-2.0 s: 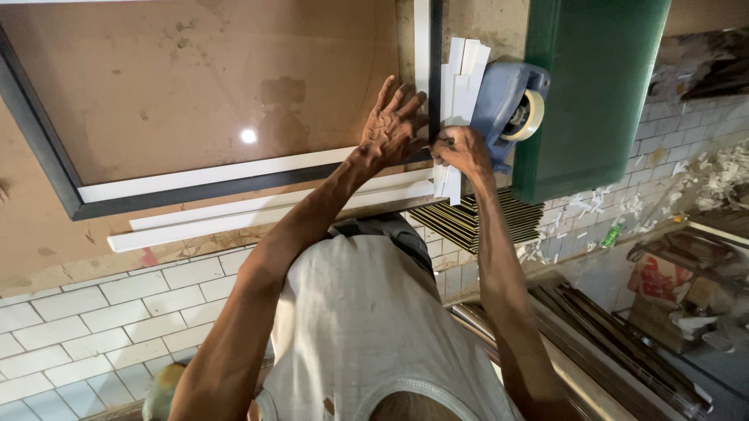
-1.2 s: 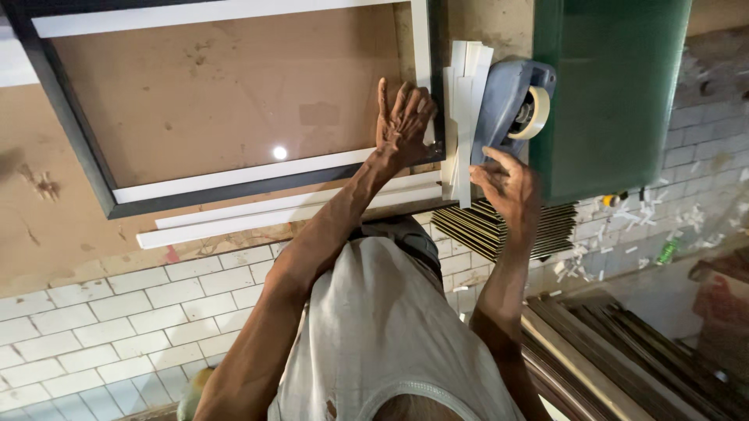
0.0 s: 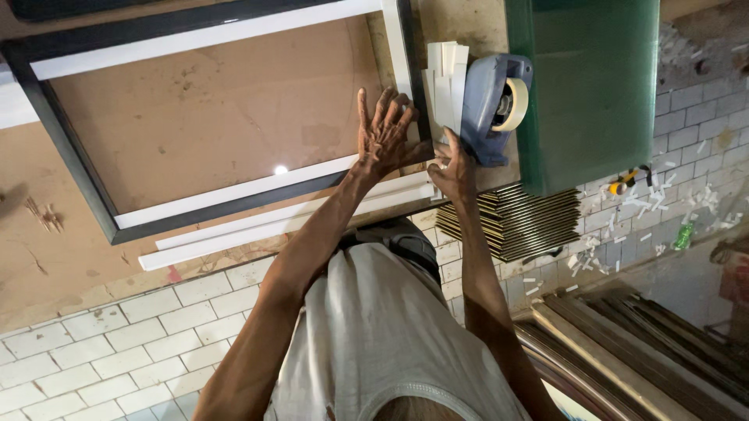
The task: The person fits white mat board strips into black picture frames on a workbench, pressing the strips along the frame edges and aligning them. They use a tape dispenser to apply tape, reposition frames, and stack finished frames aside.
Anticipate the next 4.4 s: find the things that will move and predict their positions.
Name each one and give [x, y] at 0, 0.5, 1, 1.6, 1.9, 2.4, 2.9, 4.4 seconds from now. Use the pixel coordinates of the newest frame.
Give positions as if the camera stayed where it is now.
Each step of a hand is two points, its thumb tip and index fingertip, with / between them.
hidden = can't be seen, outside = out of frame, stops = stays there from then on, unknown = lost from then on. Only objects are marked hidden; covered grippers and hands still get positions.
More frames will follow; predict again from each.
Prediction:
short white mat board strip: hidden hidden hidden [421, 111] [407, 130] [437, 96] [498, 107] [280, 108]
pile of short white strips: [445, 108] [442, 103] [437, 114] [436, 111] [436, 92] stops
left hand: [432, 146]/[414, 110] [427, 130]/[413, 103] [417, 129]/[408, 108] [413, 174]/[412, 150] [422, 156]/[432, 154] [427, 136]/[430, 147] [483, 138]/[473, 122] [255, 175]/[273, 174]
right hand: [433, 162]/[447, 121] [430, 157]/[446, 118] [502, 148]/[503, 138] [441, 197]/[445, 201] [444, 199]/[436, 196] [491, 139]/[492, 129] [477, 157]/[472, 152] [258, 101]/[291, 23]

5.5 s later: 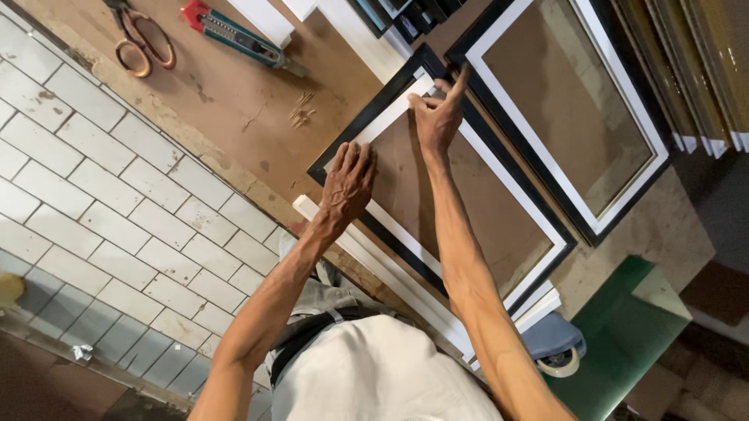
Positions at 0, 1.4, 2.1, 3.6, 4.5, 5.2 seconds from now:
short white mat board strip: [386, 118] [382, 119] [380, 119] [369, 135] [361, 135] [356, 133]
piece of clear tape: [460, 68] [443, 64] [445, 66] [422, 84] [418, 103] [400, 86]
left hand: [374, 173]/[375, 149] [381, 212]/[368, 172] [373, 202]/[360, 158] [405, 114]/[411, 74] [403, 113]/[408, 99] [397, 96]/[397, 87]
right hand: [407, 83]/[480, 42] [406, 101]/[446, 55] [402, 99]/[448, 52] [424, 88]/[421, 79] [420, 113]/[442, 53] [396, 108]/[404, 82]

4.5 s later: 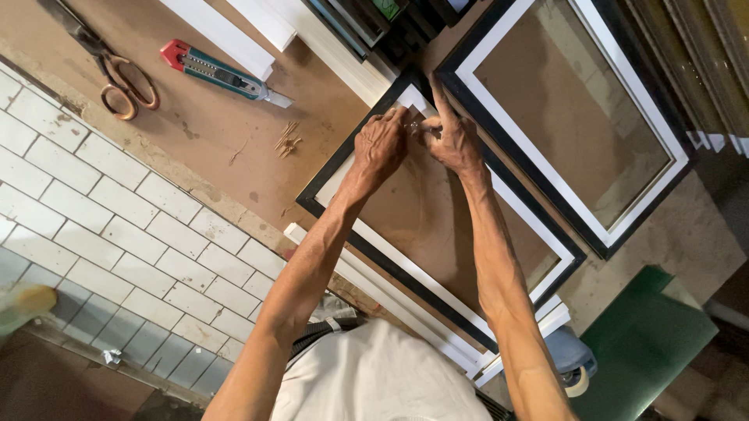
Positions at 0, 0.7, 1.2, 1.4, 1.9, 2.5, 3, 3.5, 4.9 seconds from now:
short white mat board strip: [360, 152] [366, 151] [373, 153] [371, 147] [374, 149] hidden hidden [377, 147] [371, 152]
piece of clear tape: [415, 120] [396, 104] hidden hidden hidden hidden hidden hidden hidden
left hand: [401, 130]/[406, 115] [393, 115]/[393, 105] [400, 95]/[397, 88] [407, 80]/[403, 75] [414, 95]/[405, 81] [409, 78]/[406, 67] [410, 73]/[404, 77] [418, 105]/[417, 86] [413, 97]/[410, 72]
right hand: [419, 130]/[437, 71] [393, 127]/[399, 101] [377, 130]/[397, 97] [370, 125]/[397, 88] [369, 132]/[396, 88] [369, 128]/[394, 88] [378, 129]/[403, 82] [382, 122]/[406, 82] [393, 130]/[399, 131]

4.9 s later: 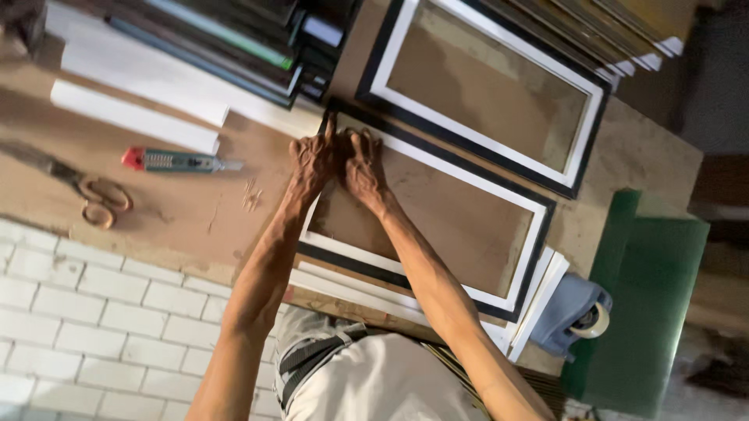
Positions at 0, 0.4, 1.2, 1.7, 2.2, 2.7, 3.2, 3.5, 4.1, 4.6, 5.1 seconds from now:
short white mat board strip: [321, 185] [325, 191] [306, 172] stops
blue tape dispenser: [571, 315] [571, 315] [571, 315] [571, 315] [567, 308] [560, 306] [563, 307] [562, 305] [559, 301] stops
piece of clear tape: hidden hidden hidden hidden hidden hidden hidden hidden [512, 329] [512, 319] [531, 334]
left hand: [345, 130]/[336, 112] [350, 141]/[343, 123] [508, 358]/[505, 352] [512, 339]/[508, 335] [523, 330]/[519, 331] [520, 331]/[518, 330] [514, 329]/[511, 330] [517, 325]/[507, 330] [515, 323]/[514, 327] [509, 321]/[513, 316] [506, 333]/[510, 334]
right hand: [339, 162]/[346, 161] [346, 171]/[347, 156] [557, 348]/[555, 337] [516, 324]/[516, 317] [527, 330]/[529, 318] [521, 348]/[521, 335] [538, 357]/[538, 345] [537, 347]/[538, 337] [525, 316]/[531, 303] [527, 311]/[532, 299] [561, 345]/[559, 334]

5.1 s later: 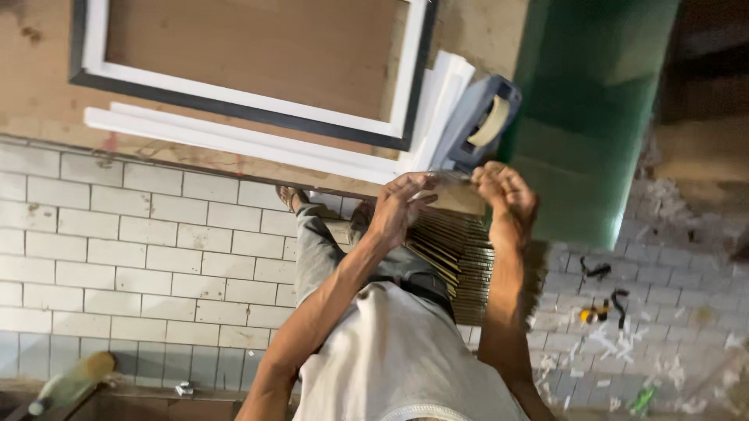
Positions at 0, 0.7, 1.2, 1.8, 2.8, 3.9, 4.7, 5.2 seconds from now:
short white mat board strip: [97, 21] [97, 21] [97, 21] [97, 21] outside outside stops
piece of clear tape: [451, 177] [229, 124] [153, 100] [169, 109] [137, 97] [140, 89] [135, 88] hidden
left hand: [420, 181]/[429, 182] [231, 136]/[230, 126] [165, 114]/[164, 107] [163, 113]/[170, 112] [139, 98]/[133, 99] [138, 93]/[128, 92] [139, 91]/[120, 88] [136, 72]/[97, 12]
right hand: [485, 179]/[488, 171] [236, 135]/[231, 128] [149, 104]/[150, 100] [177, 106]/[177, 105] [184, 95]/[140, 80] [181, 94]/[137, 80] [184, 96]/[139, 82] [167, 89]/[138, 77]

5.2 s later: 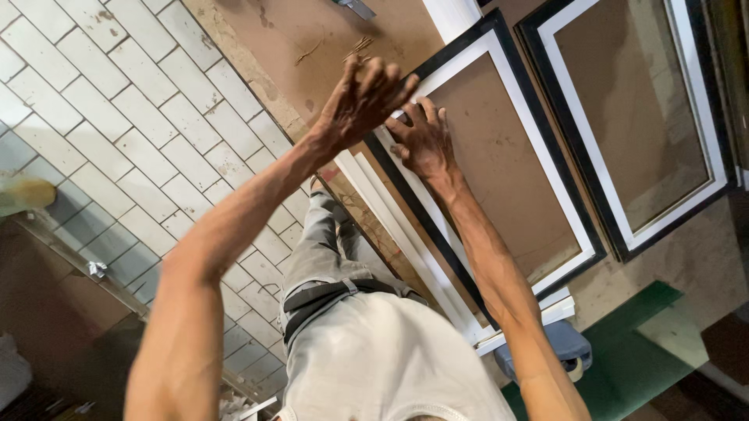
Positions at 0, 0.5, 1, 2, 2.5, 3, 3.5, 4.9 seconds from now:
black picture frame with glass: [482, 164] [482, 164] [482, 164] [482, 164] [482, 164] [482, 164] [505, 185] [603, 126]
short white mat board strip: [437, 77] [440, 78] [438, 78] [437, 79] [435, 79] [435, 78] [435, 81] outside
left hand: [379, 105]/[414, 72] [385, 117]/[436, 125] [386, 124]/[354, 69] [379, 146]/[371, 120] [368, 146]/[370, 120] [359, 142]/[366, 106] [353, 135]/[363, 114] [520, 19]/[490, 11]
right hand: [389, 139]/[381, 116] [395, 149]/[389, 129] [395, 151]/[386, 117] [394, 150]/[390, 112] [397, 146]/[390, 109] [403, 135]/[374, 114] [416, 206]/[413, 177] [639, 258]/[639, 260]

